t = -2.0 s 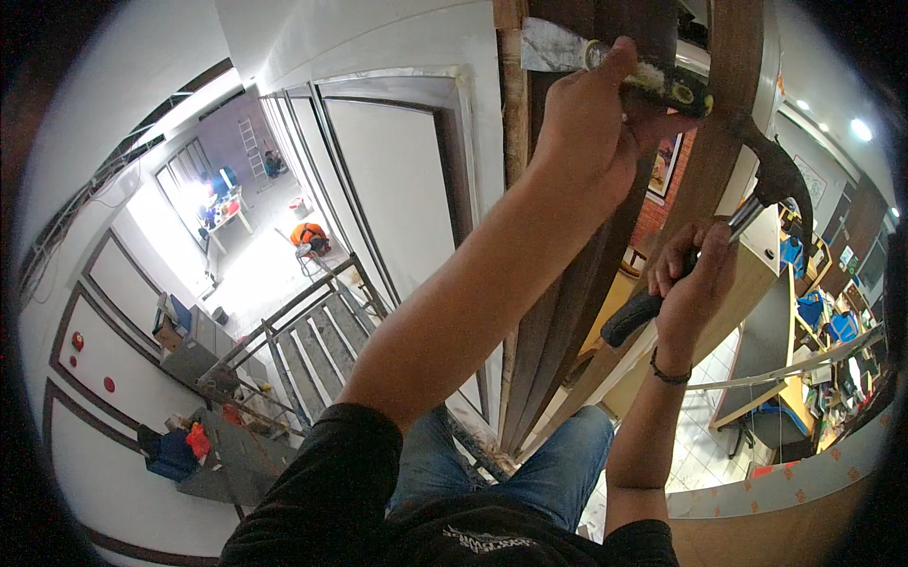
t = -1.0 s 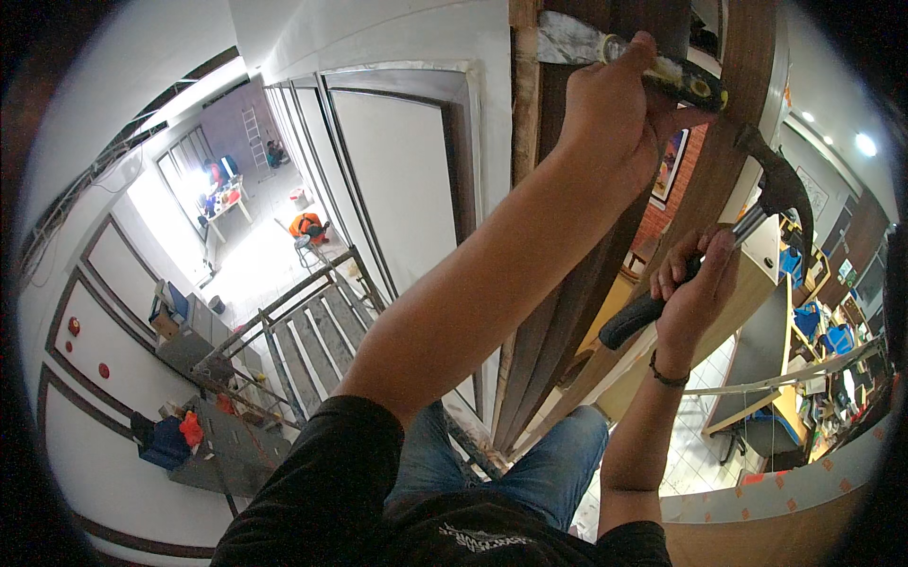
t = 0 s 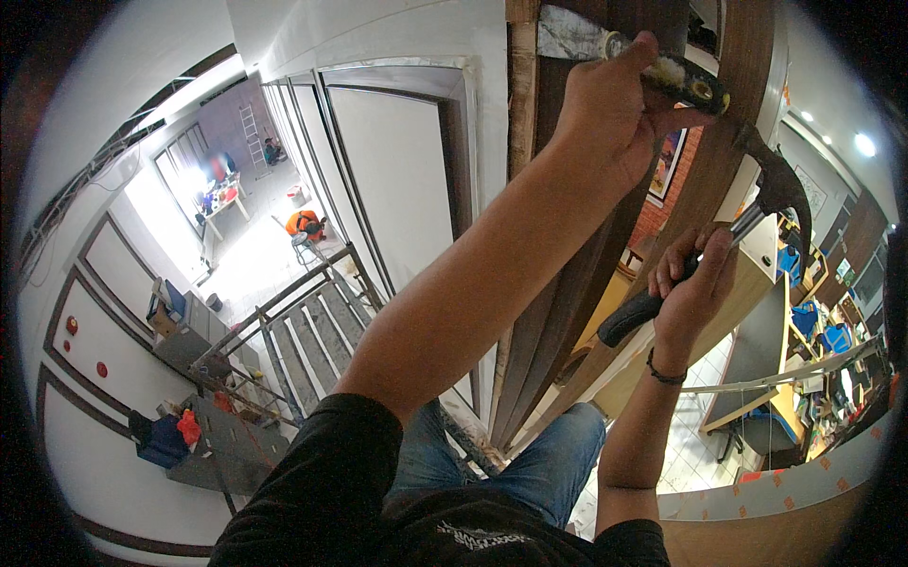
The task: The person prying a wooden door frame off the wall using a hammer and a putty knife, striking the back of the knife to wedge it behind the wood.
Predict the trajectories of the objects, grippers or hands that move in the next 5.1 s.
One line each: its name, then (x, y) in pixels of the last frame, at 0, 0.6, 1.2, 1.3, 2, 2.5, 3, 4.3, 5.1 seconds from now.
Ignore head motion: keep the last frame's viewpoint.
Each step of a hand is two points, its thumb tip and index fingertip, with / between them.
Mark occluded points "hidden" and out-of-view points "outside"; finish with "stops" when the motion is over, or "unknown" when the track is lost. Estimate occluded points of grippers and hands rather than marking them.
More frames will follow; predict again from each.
claw hammer with black grip: (736, 230) (738, 226) (754, 224) (745, 215) (750, 230) (771, 267) (740, 223) (696, 257) (661, 293)
putty knife with black and yellow handle: (627, 52) (624, 50) (626, 47) (626, 46) (622, 48) (620, 45) (621, 47) (541, 53) (450, 100)
left hand: (638, 39)/(661, 61) (635, 31)/(658, 53) (634, 24)/(659, 41) (635, 27)/(658, 41) (634, 28)/(652, 44) (629, 28)/(647, 42) (626, 30)/(645, 46) (530, 20)/(543, 31) (479, 107)/(479, 123)
right hand: (730, 232)/(700, 250) (731, 232)/(702, 244) (753, 224)/(716, 236) (750, 218)/(716, 235) (747, 223)/(714, 246) (774, 258)/(738, 266) (738, 216)/(704, 238) (666, 237)/(650, 244) (650, 284)/(635, 251)

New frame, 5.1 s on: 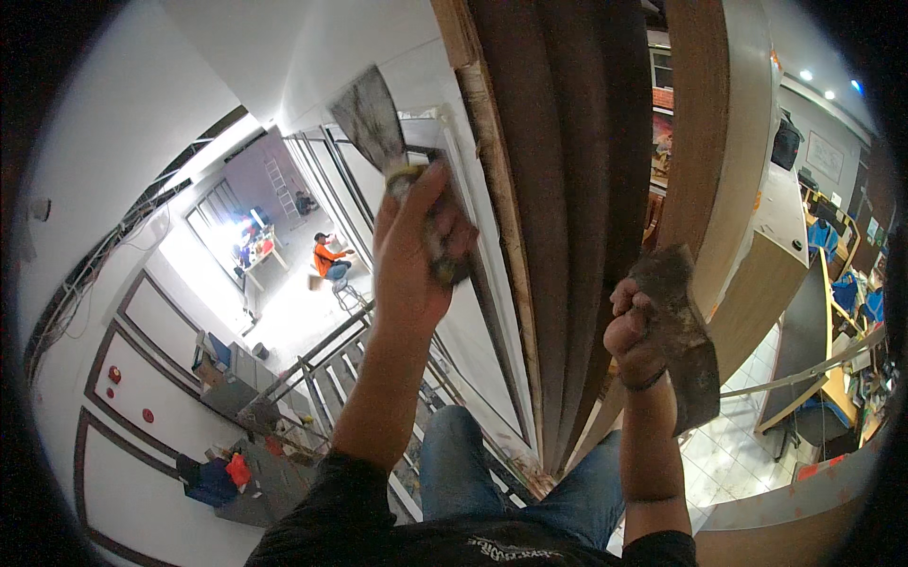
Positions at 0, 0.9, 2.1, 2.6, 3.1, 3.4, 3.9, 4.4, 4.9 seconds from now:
claw hammer with black grip: (664, 323) (654, 349) (638, 368) (634, 373) (633, 382) (645, 374) (668, 356) (663, 359) (666, 349)
putty knife with black and yellow handle: (402, 173) (441, 59) (477, 92) (476, 96) (486, 97) (350, 58) (312, 353) (419, 483) (423, 476)
left hand: (429, 174)/(436, 187) (474, 72)/(436, 62) (454, 88)/(480, 54) (447, 98)/(476, 60) (451, 84)/(480, 56) (333, 46)/(342, 29) (319, 367)/(307, 344) (428, 496)/(426, 498) (434, 481)/(424, 481)
right hand: (651, 315)/(632, 282) (604, 309)/(619, 304) (595, 329)/(618, 323) (600, 326)/(613, 337) (586, 356)/(606, 339) (623, 337)/(613, 336) (635, 326)/(634, 313) (635, 351)/(636, 319) (639, 337)/(639, 312)

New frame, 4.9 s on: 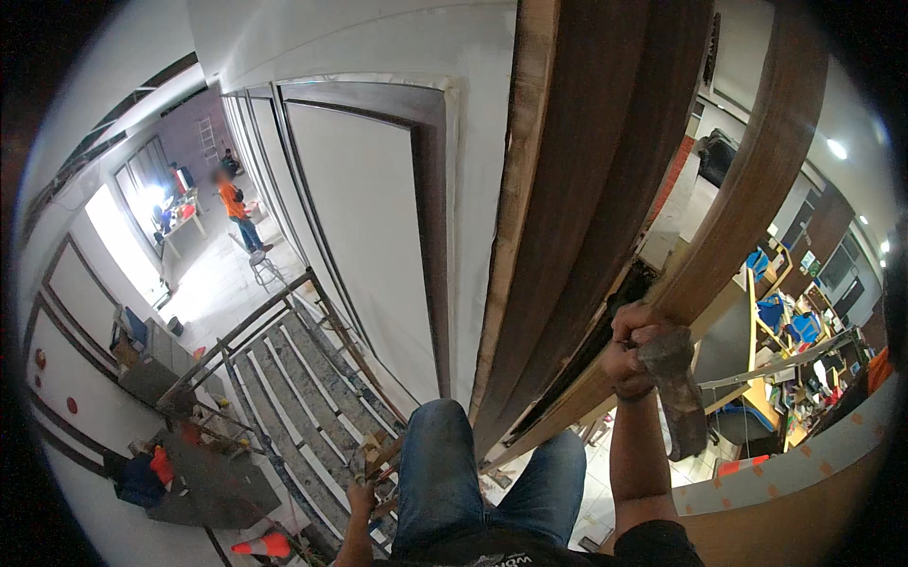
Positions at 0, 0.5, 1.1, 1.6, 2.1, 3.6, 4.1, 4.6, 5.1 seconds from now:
claw hammer with black grip: (664, 371) (644, 370) (657, 348) (619, 354) (662, 322) (719, 314) (715, 313) stops
putty knife with black and yellow handle: (360, 475) (354, 358) (509, 131) (396, 323) (558, 114) (662, 58) (669, 53) (667, 44) (665, 40)
left hand: (373, 481)/(361, 480) (369, 370)/(364, 357) (517, 147)/(500, 126) (409, 344)/(409, 317) (563, 136)/(583, 131) (690, 46)/(690, 69) (699, 43)/(699, 61) (698, 30)/(695, 50) (695, 25)/(683, 43)
right hand: (644, 360)/(636, 333) (605, 338)/(612, 332) (614, 333)/(613, 321) (592, 322)/(600, 309) (635, 322)/(627, 306) (709, 321)/(677, 302) (706, 319)/(674, 301) (702, 318)/(672, 298) (697, 316)/(670, 304)

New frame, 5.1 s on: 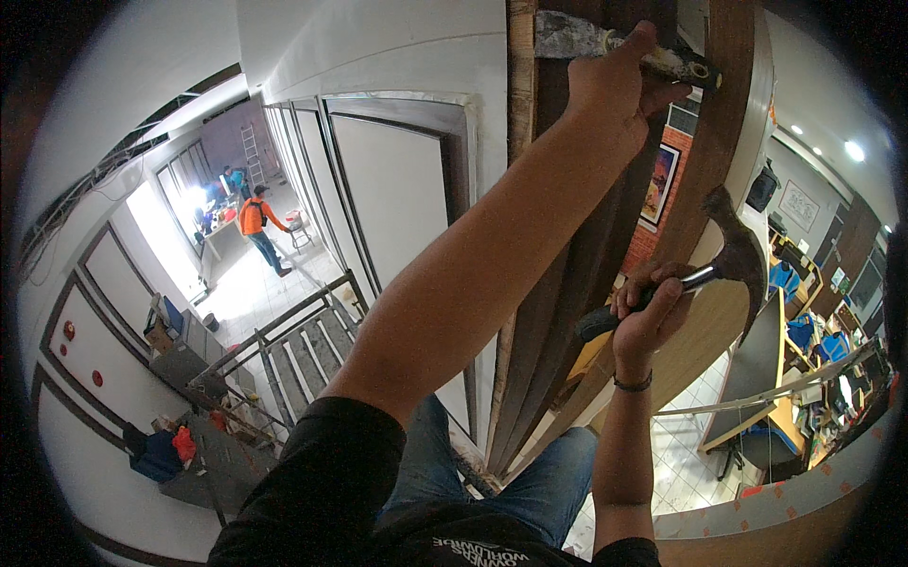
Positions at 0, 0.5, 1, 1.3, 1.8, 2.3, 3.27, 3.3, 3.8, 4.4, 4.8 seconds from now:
claw hammer with black grip: (692, 281) (710, 270) (745, 193) (748, 200) (763, 232) (757, 211) (717, 197) (718, 202) (715, 253) (717, 271) (724, 297)
putty knife with black and yellow handle: (624, 47) (624, 45) (623, 41) (623, 43) (629, 46) (623, 42) (596, 33) (593, 32) (433, 48) (386, 88) (360, 422)
left hand: (642, 29)/(644, 47) (641, 26)/(638, 37) (653, 24)/(658, 37) (652, 24)/(657, 35) (652, 21)/(659, 34) (644, 20)/(652, 34) (602, 7)/(620, 24) (601, 4)/(620, 21) (477, 43)/(471, 48) (421, 89)/(419, 94) (372, 430)/(363, 427)
right hand: (676, 279)/(655, 274) (715, 269)/(685, 250) (740, 181)/(713, 186) (737, 185)/(711, 205) (770, 206)/(740, 226) (739, 192)/(721, 223) (707, 180)/(679, 213) (711, 184)/(682, 216) (700, 253)/(681, 261) (711, 262)/(690, 269) (721, 297)/(698, 289)

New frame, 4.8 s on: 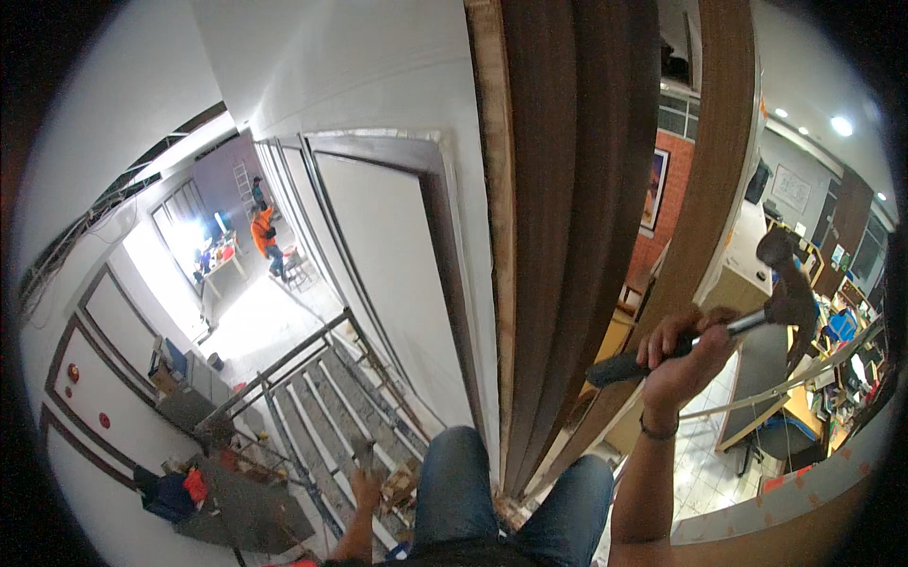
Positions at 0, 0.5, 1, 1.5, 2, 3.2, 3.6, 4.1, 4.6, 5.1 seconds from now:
claw hammer with black grip: (731, 327) (713, 357) (702, 366) (699, 339) (675, 390) outside outside (574, 520) (614, 361) (617, 360)
putty knife with black and yellow handle: (365, 464) (388, 362) (432, 256) (480, 200) (511, 243) (542, 212) (527, 199) (502, 220) (477, 192) (469, 186)
left hand: (378, 470)/(369, 468) (378, 361)/(395, 356) (471, 255)/(449, 227) (520, 207)/(488, 208) (515, 248)/(498, 227) (528, 232)/(516, 208) (520, 225)/(509, 201) (523, 219)/(496, 212) (500, 204)/(477, 218) (505, 199)/(475, 210)
right hand: (728, 330)/(701, 319) (707, 360)/(689, 331) (682, 370)/(672, 339) (690, 333)/(675, 325) (670, 381)/(641, 399) outside outside (568, 534)/(572, 523) (604, 377)/(605, 361) (605, 371)/(602, 348)

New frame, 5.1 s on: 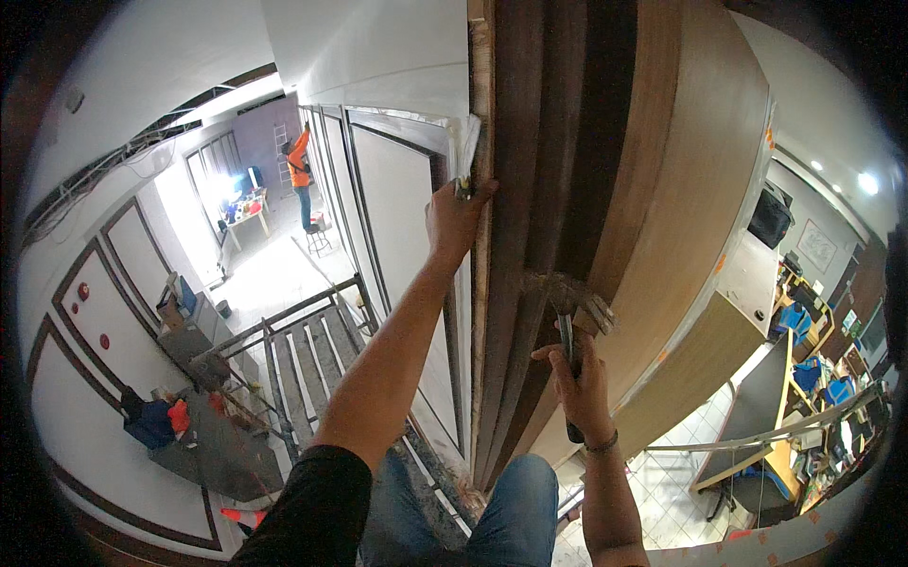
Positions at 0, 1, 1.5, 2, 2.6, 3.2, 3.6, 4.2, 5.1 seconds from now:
claw hammer with black grip: (569, 344) (565, 347) (566, 345) (567, 344) (568, 344) (569, 344) (568, 342) (591, 333) (707, 242)
putty knife with black and yellow handle: (465, 173) (561, 26) (559, 30) (570, 35) (567, 28) (571, 28) (568, 28) (569, 19) hidden
left hand: (492, 187)/(470, 195) (561, 12)/(579, 26) (558, 14)/(582, 29) (567, 15)/(582, 26) (569, 11)/(586, 24) (572, 11)/(590, 25) (569, 12)/(589, 27) (568, 2)/(588, 9) outside/(562, 6)
right hand: (554, 350)/(558, 331) (553, 351)/(555, 337) (555, 350)/(556, 340) (558, 349)/(561, 336) (556, 350)/(556, 349) (557, 351)/(561, 338) (556, 351)/(556, 348) (577, 341)/(584, 314) (687, 235)/(699, 226)

